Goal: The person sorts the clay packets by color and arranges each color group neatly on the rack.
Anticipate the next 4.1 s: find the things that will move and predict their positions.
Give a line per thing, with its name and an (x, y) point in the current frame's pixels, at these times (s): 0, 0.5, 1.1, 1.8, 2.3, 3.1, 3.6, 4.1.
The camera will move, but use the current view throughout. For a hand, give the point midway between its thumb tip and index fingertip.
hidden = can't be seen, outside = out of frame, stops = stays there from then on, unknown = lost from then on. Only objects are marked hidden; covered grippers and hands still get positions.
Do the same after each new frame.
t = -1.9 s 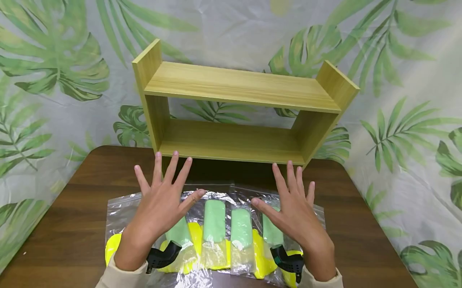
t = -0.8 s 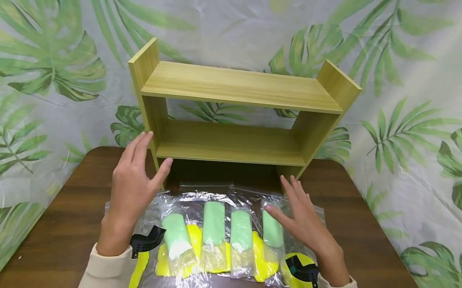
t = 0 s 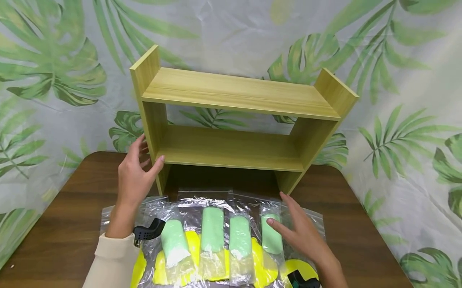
green clay packet: (272, 238) (272, 238) (272, 238) (272, 236) (272, 234) (271, 232) (272, 226) (273, 221)
right hand: (277, 203) (277, 203) (278, 207) (276, 213) (276, 215) (272, 217) (272, 209) (274, 202)

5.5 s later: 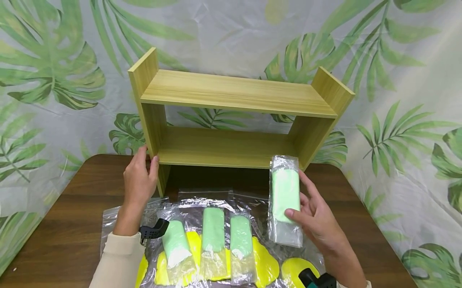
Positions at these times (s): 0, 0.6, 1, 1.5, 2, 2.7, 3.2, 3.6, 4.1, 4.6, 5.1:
green clay packet: (285, 201) (299, 175) (302, 153) (297, 145) (301, 135) (307, 129) (309, 118) (308, 112) (304, 105) (303, 100) (303, 101)
right hand: (296, 189) (306, 179) (310, 158) (298, 157) (303, 162) (321, 152) (323, 136) (324, 128) (320, 118) (320, 114) (325, 125)

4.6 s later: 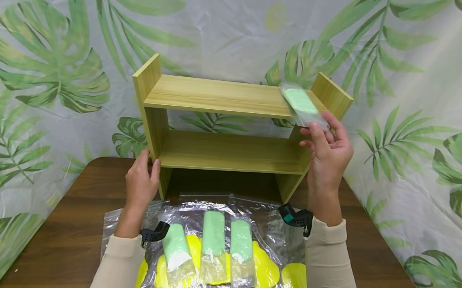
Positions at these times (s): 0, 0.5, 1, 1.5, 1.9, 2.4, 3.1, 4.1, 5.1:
right hand: (319, 119) (324, 130) (317, 153) (287, 184) (266, 205) (260, 208) (255, 218) (249, 227) (253, 229)

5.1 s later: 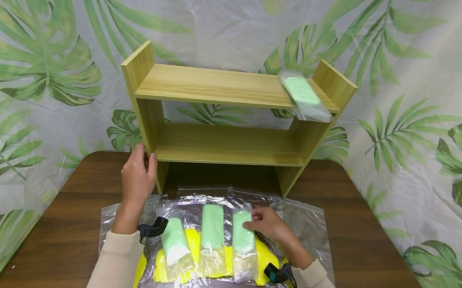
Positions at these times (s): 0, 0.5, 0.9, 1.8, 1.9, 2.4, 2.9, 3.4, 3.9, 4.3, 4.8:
green clay packet: (244, 241) (243, 236) (240, 233) (240, 224) (240, 222) (251, 210) (252, 201) (256, 175) (261, 147) (265, 141) (273, 145)
right hand: (253, 222) (250, 218) (247, 218) (249, 220) (252, 220) (256, 202) (260, 199) (264, 183) (270, 158) (279, 152) (289, 154)

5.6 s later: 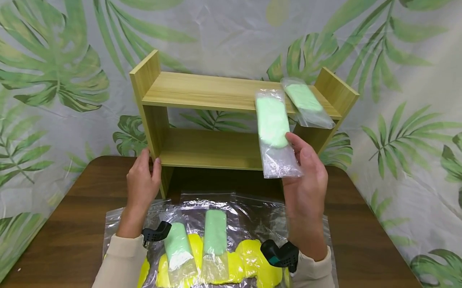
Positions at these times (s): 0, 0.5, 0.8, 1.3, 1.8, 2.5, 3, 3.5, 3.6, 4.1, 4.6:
green clay packet: (275, 132) (273, 124) (271, 115) (269, 107) (266, 101) (267, 96) stops
right hand: (295, 142) (291, 137) (288, 135) (283, 126) (280, 119) (285, 113) (288, 139) (272, 165) (270, 168) (262, 178) (256, 184)

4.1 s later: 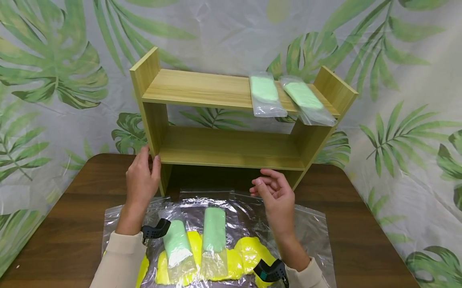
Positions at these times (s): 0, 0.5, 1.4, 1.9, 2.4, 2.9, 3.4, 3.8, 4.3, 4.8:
green clay packet: (214, 241) (214, 241) (214, 241) (215, 239) (215, 239) (223, 235) (220, 238) (220, 239) (221, 236) (222, 233)
right hand: (261, 176) (255, 182) (230, 208) (220, 210) (219, 217) (220, 219) (217, 224) (217, 227) (218, 224) (220, 218)

